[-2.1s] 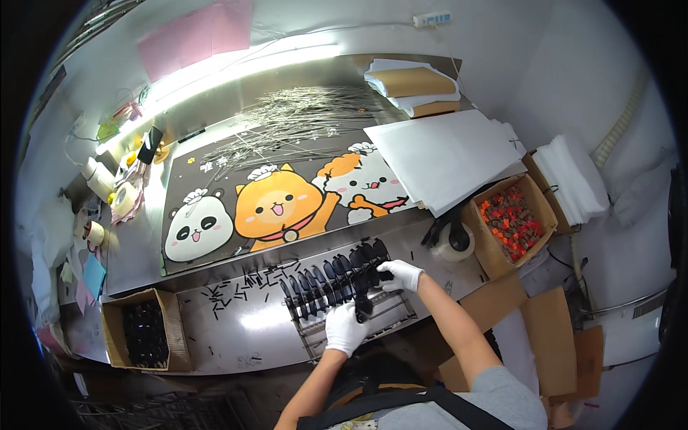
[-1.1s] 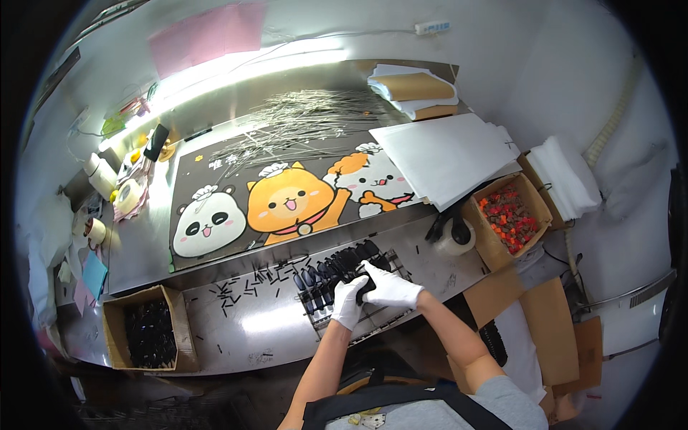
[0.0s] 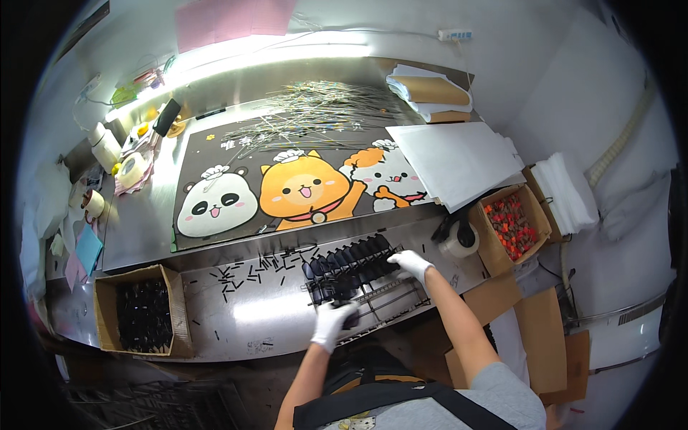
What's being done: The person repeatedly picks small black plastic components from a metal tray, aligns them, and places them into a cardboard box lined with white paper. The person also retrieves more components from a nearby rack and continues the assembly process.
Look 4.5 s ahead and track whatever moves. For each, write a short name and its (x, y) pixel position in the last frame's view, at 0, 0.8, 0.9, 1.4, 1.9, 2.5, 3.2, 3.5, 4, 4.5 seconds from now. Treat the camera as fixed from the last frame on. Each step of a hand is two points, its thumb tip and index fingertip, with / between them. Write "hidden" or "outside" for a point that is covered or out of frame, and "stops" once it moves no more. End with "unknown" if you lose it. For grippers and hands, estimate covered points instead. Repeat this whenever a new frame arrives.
bunch of black plastic components: (344, 304) (358, 300) (359, 292) (324, 266) (293, 268) (267, 260) (267, 272) (292, 268) (467, 309) (491, 371)
left hand: (347, 302)/(346, 305) (367, 298)/(366, 298) (365, 297)/(365, 291) (341, 273)/(337, 263) (312, 277)/(308, 270) (281, 269)/(269, 266) (292, 282)/(286, 277) (314, 282)/(310, 275) (467, 321)/(469, 320) (487, 373)/(483, 362)
right hand: (390, 256)/(392, 257) (390, 259)/(388, 260) (386, 264)/(383, 261) (341, 285)/(343, 261) (308, 271)/(313, 265) (288, 270)/(295, 279) (275, 281)/(277, 268) (306, 272)/(314, 266) (466, 322)/(471, 323) (489, 378)/(489, 379)

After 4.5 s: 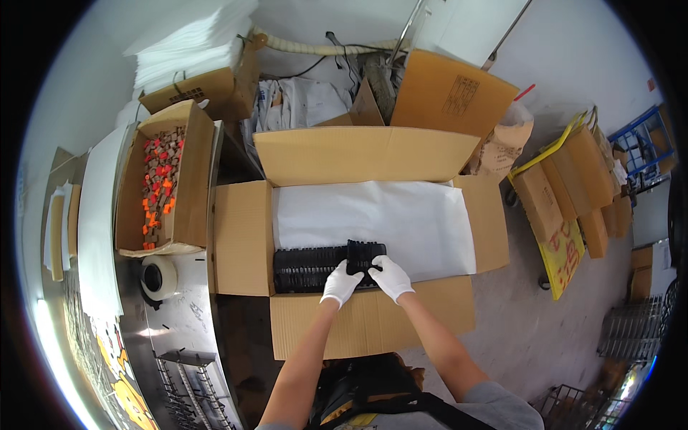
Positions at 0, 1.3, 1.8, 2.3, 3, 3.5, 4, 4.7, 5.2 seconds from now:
bunch of black plastic components: (180, 405) (180, 405) (180, 405) (180, 405) (198, 397) (202, 407) (207, 415) (204, 418) (220, 417)
left hand: (361, 273)/(346, 263) (235, 408)/(225, 402) (223, 411)/(205, 405) (217, 411)/(203, 406) (205, 404)/(216, 405) (205, 411)/(206, 404) (211, 418)/(210, 418) (204, 419)/(200, 413) (220, 413)/(222, 415)
right hand: (373, 269)/(379, 262) (319, 290)/(319, 286) (185, 384)/(188, 384) (185, 391)/(194, 392) (190, 385)/(195, 386) (205, 410)/(208, 402) (197, 407)/(201, 407) (198, 415)/(202, 411) (197, 417)/(202, 415)

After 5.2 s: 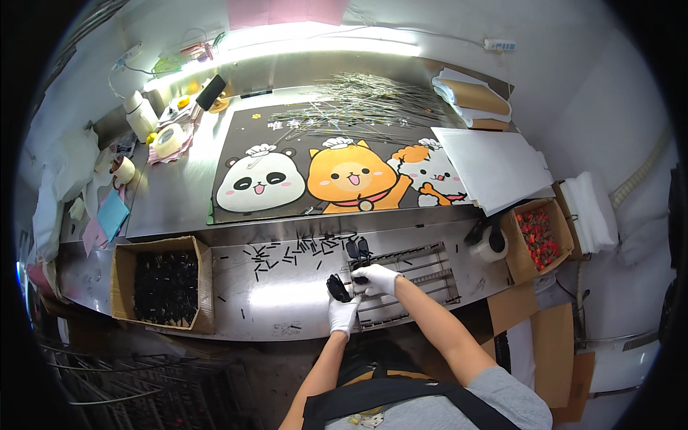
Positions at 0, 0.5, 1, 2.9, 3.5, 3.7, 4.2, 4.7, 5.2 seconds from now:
metal fixture rack: (404, 284) (404, 284) (404, 284) (404, 284) (404, 284) (404, 284) (404, 284) (400, 284) (226, 284)
bunch of black plastic components: (339, 288) (344, 283) (354, 274) (504, 396) (500, 400) (498, 400) (501, 397) hidden hidden
left hand: (357, 294)/(350, 296) (359, 292)/(347, 290) (372, 298)/(373, 283) (505, 384)/(507, 379) (506, 393)/(510, 391) (503, 386)/(510, 386) (505, 358)/(512, 353) (365, 371)/(369, 365) (234, 317)/(178, 276)
right hand: (355, 269)/(356, 275) (364, 273)/(363, 281) (365, 285)/(372, 274) (495, 410)/(494, 413) (493, 408)/(493, 410) (491, 409)/(491, 411) (501, 400)/(502, 401) (393, 291)/(394, 280) (283, 277)/(275, 258)

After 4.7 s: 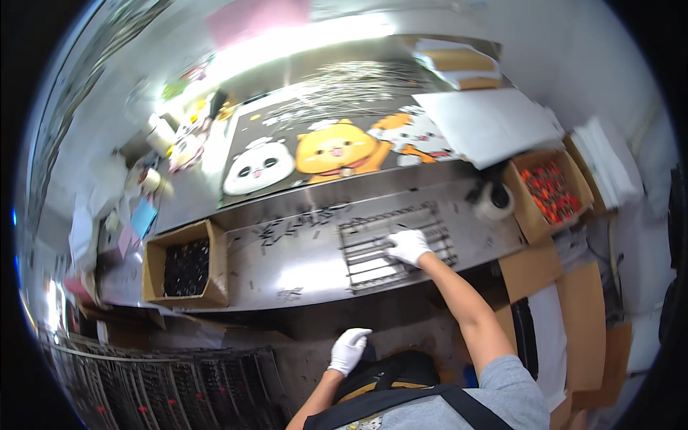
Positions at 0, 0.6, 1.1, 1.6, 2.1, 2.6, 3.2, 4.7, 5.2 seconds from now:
metal fixture rack: (396, 247) (220, 240) (147, 256) (165, 270) (176, 350) hidden hidden hidden hidden
metal fixture rack: hidden hidden hidden hidden (110, 408) (110, 408) (105, 400) (327, 265) (393, 245)
thin metal rods: hidden hidden (233, 218) (273, 191) hidden hidden hidden hidden hidden
left hand: (363, 338)/(368, 332) (224, 270)/(184, 241) (151, 261)/(139, 230) (168, 275)/(162, 245) (178, 353)/(151, 323) unknown
right hand: (387, 254)/(390, 245) (255, 228)/(251, 214) (274, 181)/(270, 179) (272, 149)/(270, 151) (282, 167)/(281, 154) (263, 262)/(261, 262) (278, 345)/(280, 341) (450, 284)/(445, 269) (450, 263)/(448, 250)

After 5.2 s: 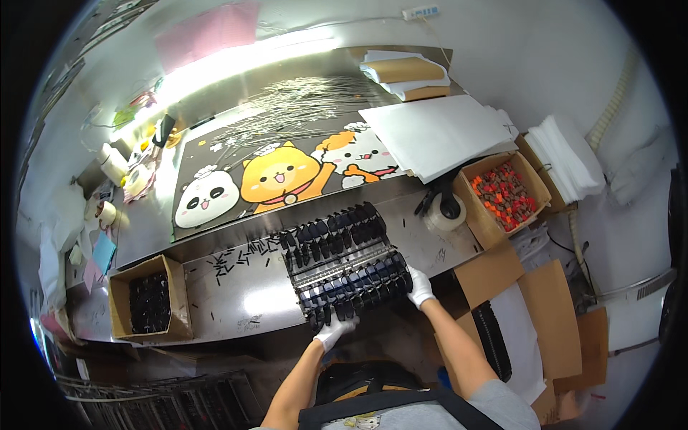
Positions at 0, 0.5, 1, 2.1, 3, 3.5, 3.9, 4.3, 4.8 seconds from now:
bunch of black plastic components: (396, 277) (401, 285) (429, 250) (283, 287) (352, 289) (309, 270) (274, 284) (261, 295) (278, 285)
left hand: (353, 329)/(352, 320) (370, 316)/(373, 288) (370, 314)/(375, 286) (290, 286)/(296, 287) (362, 287)/(370, 286) (327, 280)/(325, 265) (296, 294)/(285, 271) (278, 303)/(280, 283) (296, 303)/(296, 299)
right hand: (404, 279)/(401, 266) (399, 284)/(396, 284) (423, 269)/(422, 276) (293, 308)/(306, 307) (390, 280)/(388, 288) (325, 275)/(328, 261) (283, 292)/(289, 286) (279, 304)/(279, 302) (282, 295)/(286, 291)

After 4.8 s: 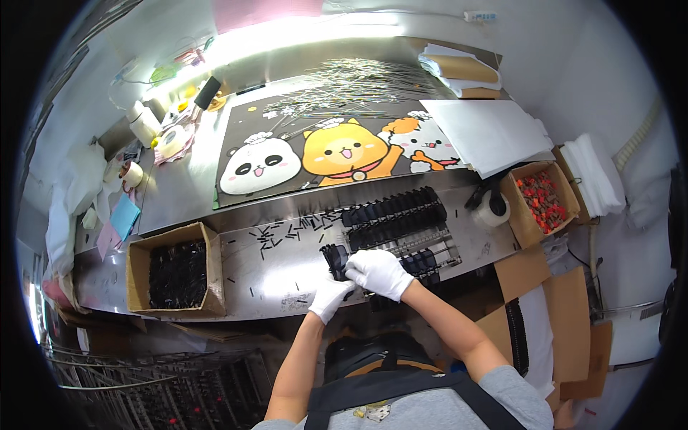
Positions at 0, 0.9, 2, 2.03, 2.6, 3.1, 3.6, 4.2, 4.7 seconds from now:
bunch of black plastic components: (339, 263) (379, 276) (371, 271) (370, 271) (349, 273) (348, 277) (346, 277) (369, 269) (383, 269)
left hand: (353, 283)/(352, 279) (406, 278)/(409, 278) (376, 261)/(383, 263) (375, 261)/(382, 263) (362, 271)/(366, 267) (363, 278)/(369, 274) (364, 282)/(367, 273) (383, 280)/(388, 278) (397, 278)/(399, 278)
right hand: (349, 274)/(352, 270) (429, 277)/(429, 282) (396, 279)/(399, 264) (396, 280)/(399, 265) (398, 284)/(400, 272) (397, 275)/(393, 265) (420, 259)/(419, 257) (417, 287)/(414, 289) (414, 281)/(412, 287)

